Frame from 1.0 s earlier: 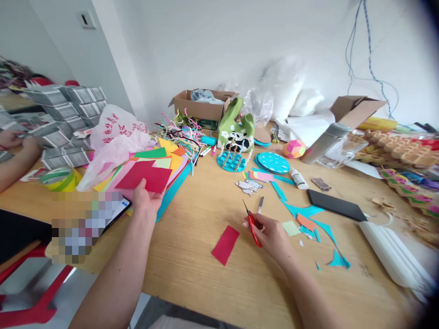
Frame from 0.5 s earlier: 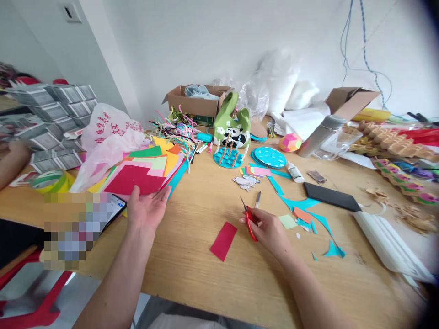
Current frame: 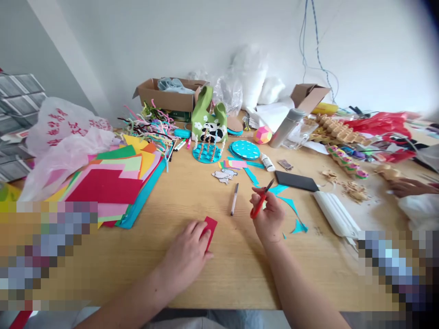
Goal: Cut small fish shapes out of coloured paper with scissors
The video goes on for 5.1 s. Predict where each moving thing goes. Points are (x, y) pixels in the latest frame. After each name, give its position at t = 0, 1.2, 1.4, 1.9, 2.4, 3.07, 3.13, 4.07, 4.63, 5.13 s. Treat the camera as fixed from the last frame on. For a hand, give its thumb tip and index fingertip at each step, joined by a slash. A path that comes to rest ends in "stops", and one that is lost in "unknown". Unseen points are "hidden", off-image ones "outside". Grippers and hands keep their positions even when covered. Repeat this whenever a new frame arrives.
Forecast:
red-handled scissors: (261, 201) (258, 195) (260, 195) (259, 198) (267, 195) (264, 196) (264, 197) (255, 201) (271, 197) (250, 199)
small paper pieces, pink on top: (237, 164) (237, 164) (237, 164) (239, 165) (235, 163) (197, 199) stops
small paper pieces, purple on top: hidden hidden hidden hidden hidden (237, 164) (237, 164) (225, 181) (216, 194) (204, 204)
left hand: (209, 250)/(213, 235) (240, 168)/(236, 163) (238, 167)/(234, 158) (238, 163)/(234, 160) (232, 168)/(227, 163) (231, 173)/(229, 171) (235, 167)/(233, 164) unknown
right hand: (252, 195)/(251, 193) (258, 190)/(260, 197) (261, 192)/(263, 197) (260, 194)/(263, 199) (263, 187)/(265, 196) (260, 188)/(264, 197) (260, 189)/(264, 197) (255, 198)/(260, 201) (264, 188)/(268, 197) (248, 194)/(254, 202)

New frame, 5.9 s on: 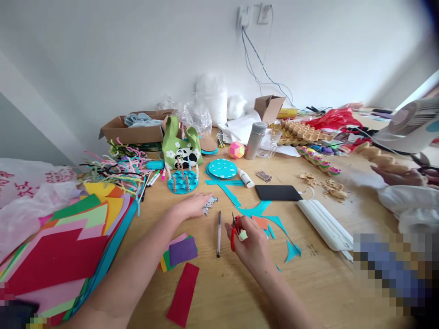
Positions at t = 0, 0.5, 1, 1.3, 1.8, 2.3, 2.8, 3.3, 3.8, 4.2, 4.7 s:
red-handled scissors: (234, 234) (234, 235) (233, 236) (233, 236) (232, 236) (231, 238) (221, 246) (221, 233) (227, 232) (224, 235) (223, 230)
white paper fish templates: (210, 204) (210, 203) (208, 206) (201, 203) (195, 208) (156, 184) (154, 191) stops
pen: (219, 234) (219, 234) (219, 234) (219, 234) (219, 234) (219, 234) (219, 234) (219, 234) (217, 228) (216, 228) (221, 215)
left hand: (204, 214)/(215, 196) (205, 210)/(210, 200) (203, 212)/(207, 203) (194, 205)/(198, 205) (184, 215)/(192, 213) (156, 191)/(154, 187) (161, 202)/(162, 193) (163, 248)/(168, 245) (187, 290)/(182, 277) (180, 288)/(180, 286) (189, 289)/(185, 282)
right hand: (230, 225)/(237, 236) (229, 227)/(236, 237) (228, 228)/(235, 237) (227, 228)/(235, 238) (226, 228)/(234, 237) (224, 232)/(232, 239) (222, 239)/(226, 247) (224, 230)/(225, 234) (222, 228)/(230, 237) (221, 232)/(229, 241) (225, 230)/(228, 237)

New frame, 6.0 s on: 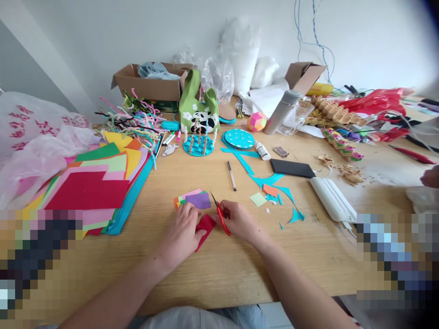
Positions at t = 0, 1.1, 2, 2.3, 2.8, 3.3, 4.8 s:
red-handled scissors: (220, 216) (227, 196) (225, 200) (225, 202) (236, 186) (254, 209) (260, 190)
red paper strip: (204, 229) (206, 189) (210, 197) (212, 199) (204, 194) (194, 188) (187, 186)
light green paper square: (258, 199) (258, 199) (258, 199) (258, 199) (258, 199) (257, 197) (199, 176)
left hand: (202, 228)/(203, 219) (211, 192)/(209, 190) (214, 204)/(215, 202) (217, 201)/(217, 208) (206, 191)/(206, 190) (198, 186)/(195, 185) (191, 183)/(188, 183)
right hand: (213, 216)/(224, 219) (213, 195)/(219, 194) (220, 194)/(224, 195) (220, 195)/(224, 196) (229, 182)/(234, 186) (261, 209)/(257, 205) (269, 190)/(267, 190)

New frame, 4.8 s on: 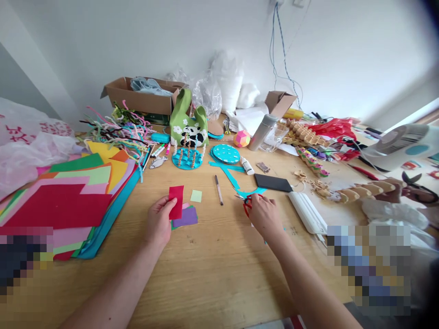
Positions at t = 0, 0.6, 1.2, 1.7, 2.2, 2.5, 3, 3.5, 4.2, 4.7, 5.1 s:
red-handled scissors: (246, 204) (214, 195) (197, 204) (200, 189) (211, 213) (216, 213) (217, 193) (219, 191) (207, 230) stops
red paper strip: (176, 202) (172, 200) (170, 198) (172, 197) (190, 207) (194, 207) (197, 200) (193, 194) (188, 194) (186, 197) (184, 197)
pen: (219, 190) (219, 190) (219, 190) (219, 190) (219, 190) (219, 190) (216, 180) (211, 174) stops
left hand: (180, 198)/(176, 198) (177, 196)/(174, 197) (174, 197)/(172, 196) (176, 196)/(172, 192) (195, 208)/(192, 199) (201, 213)/(200, 214) (205, 207)/(203, 209) (201, 199)/(199, 202) (197, 198)/(196, 202) (200, 201)/(198, 206) (197, 200)/(197, 207)
right hand: (254, 205)/(252, 205) (219, 195)/(215, 193) (204, 202)/(199, 201) (198, 187)/(196, 184) (197, 213)/(206, 212) (206, 208)/(212, 211) (222, 194)/(221, 195) (212, 181)/(212, 191) (194, 221)/(203, 231) stops

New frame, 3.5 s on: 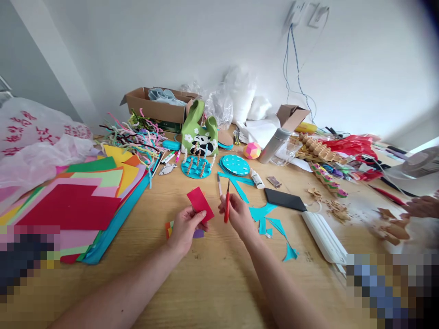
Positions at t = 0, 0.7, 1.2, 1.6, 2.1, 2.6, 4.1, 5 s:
red-handled scissors: (227, 205) (213, 246) (216, 244) stops
red paper strip: (200, 206) (195, 206) (193, 209) stops
right hand: (220, 194)/(220, 204) (200, 236)/(208, 247) (204, 232)/(208, 246) stops

